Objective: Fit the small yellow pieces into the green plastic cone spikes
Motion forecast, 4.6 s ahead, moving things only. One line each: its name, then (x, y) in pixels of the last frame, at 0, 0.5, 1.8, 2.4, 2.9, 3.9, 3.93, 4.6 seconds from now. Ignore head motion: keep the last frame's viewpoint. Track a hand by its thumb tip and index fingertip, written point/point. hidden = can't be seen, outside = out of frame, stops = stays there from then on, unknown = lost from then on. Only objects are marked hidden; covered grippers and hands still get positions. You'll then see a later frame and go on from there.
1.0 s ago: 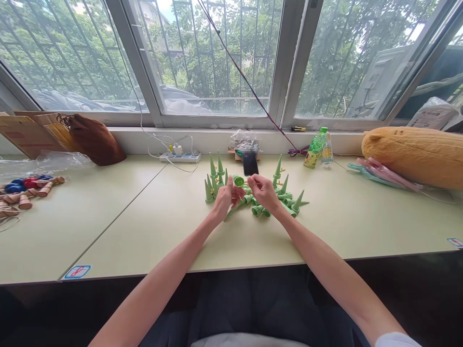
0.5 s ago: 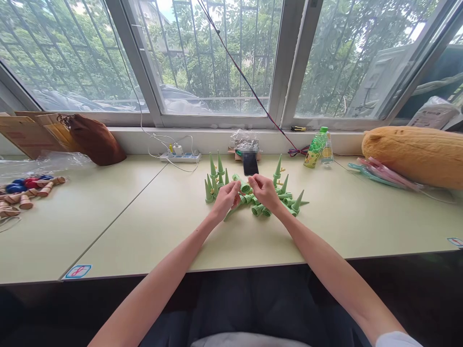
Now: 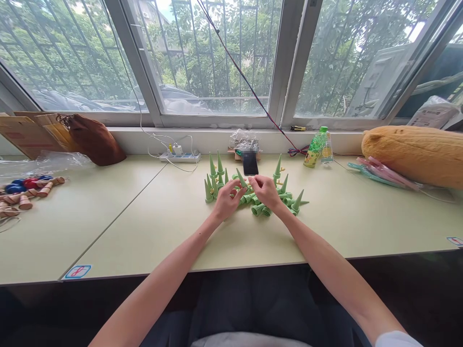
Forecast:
left hand: (248, 189)/(247, 186) (238, 179)/(242, 195) (246, 186)/(244, 186) (240, 181)/(244, 197) (247, 190)/(248, 185) (243, 182)/(244, 197) (244, 183)/(243, 197) (248, 189)/(244, 183)

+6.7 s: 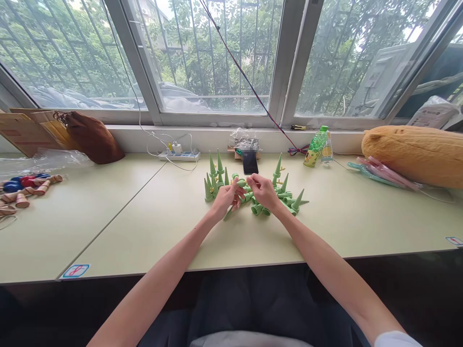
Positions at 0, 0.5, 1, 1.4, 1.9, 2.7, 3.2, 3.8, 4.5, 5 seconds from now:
left hand: (240, 179)/(245, 195) (248, 188)/(243, 195) (247, 188)/(242, 183) (234, 175)/(243, 192) (237, 177)/(246, 191) (250, 192)/(246, 191) (250, 192)/(246, 192) (246, 190)/(248, 185) (242, 180)/(246, 196) (247, 188)/(243, 196)

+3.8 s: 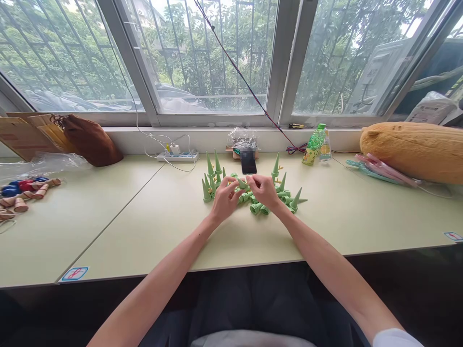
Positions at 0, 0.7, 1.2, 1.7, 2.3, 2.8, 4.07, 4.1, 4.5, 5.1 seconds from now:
left hand: (244, 190)/(246, 185) (240, 180)/(245, 195) (245, 188)/(241, 196) (246, 190)/(241, 188) (238, 180)/(241, 193) (235, 177)/(246, 194) (237, 179)/(243, 194) (238, 179)/(243, 194) (243, 185)/(240, 194) (246, 187)/(243, 189)

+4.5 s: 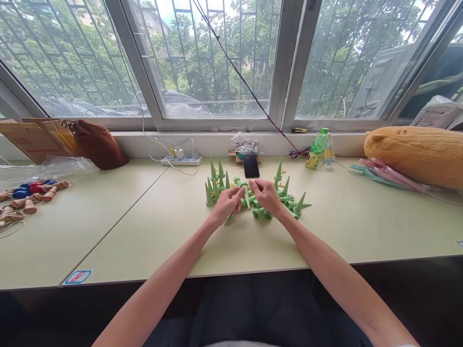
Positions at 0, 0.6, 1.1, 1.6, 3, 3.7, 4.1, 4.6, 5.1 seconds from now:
green plastic cone spike: (245, 192) (244, 190) (244, 194) (245, 199) (244, 207) stops
right hand: (249, 181)/(259, 194) (248, 182)/(254, 196) (245, 182)/(252, 196) (244, 183)/(251, 199) (262, 189)/(256, 189) (262, 190)/(255, 187) stops

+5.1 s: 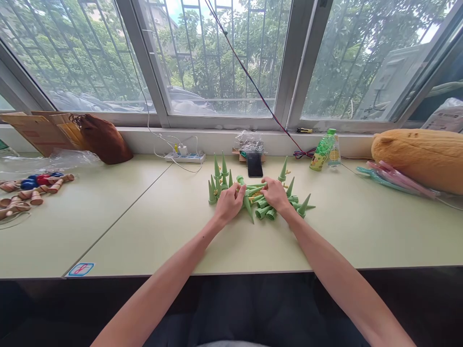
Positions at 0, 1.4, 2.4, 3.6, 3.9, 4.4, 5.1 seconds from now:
green plastic cone spike: (248, 206) (248, 206) (248, 206) (248, 206) (248, 206) (248, 209) (236, 188)
left hand: (246, 186)/(243, 196) (245, 187)/(245, 185) (243, 185)/(244, 190) (246, 189)/(245, 189) (250, 194)/(244, 195) (248, 195)/(244, 196) (241, 184)/(239, 184)
right hand: (263, 190)/(260, 184) (254, 184)/(251, 180) (250, 184)/(247, 184) (258, 177)/(257, 181) (258, 176)/(257, 182) (256, 178)/(256, 182) (256, 180)/(253, 181)

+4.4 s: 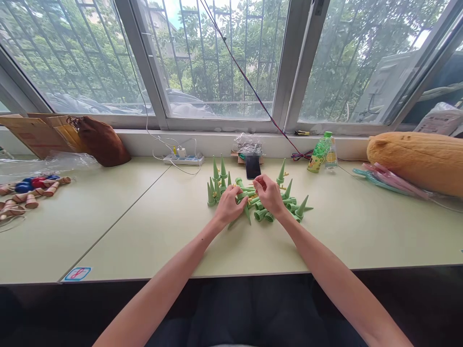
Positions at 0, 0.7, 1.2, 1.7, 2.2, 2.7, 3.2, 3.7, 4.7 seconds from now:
green plastic cone spike: (247, 211) (235, 190) (235, 189) (236, 189) (238, 189) stops
small yellow plastic piece: (257, 186) (252, 183) (247, 186) (245, 188) stops
left hand: (247, 197)/(243, 198) (240, 187)/(238, 186) (239, 185)/(237, 186) (242, 188)/(239, 186) (247, 193)/(240, 185) stops
right hand: (254, 181)/(254, 184) (255, 182)/(252, 183) (252, 183)/(248, 185) (249, 187)/(247, 187) (248, 188)/(246, 188) (248, 188)/(246, 191) (246, 190)/(246, 192) (247, 190)/(245, 191) (249, 185)/(253, 196)

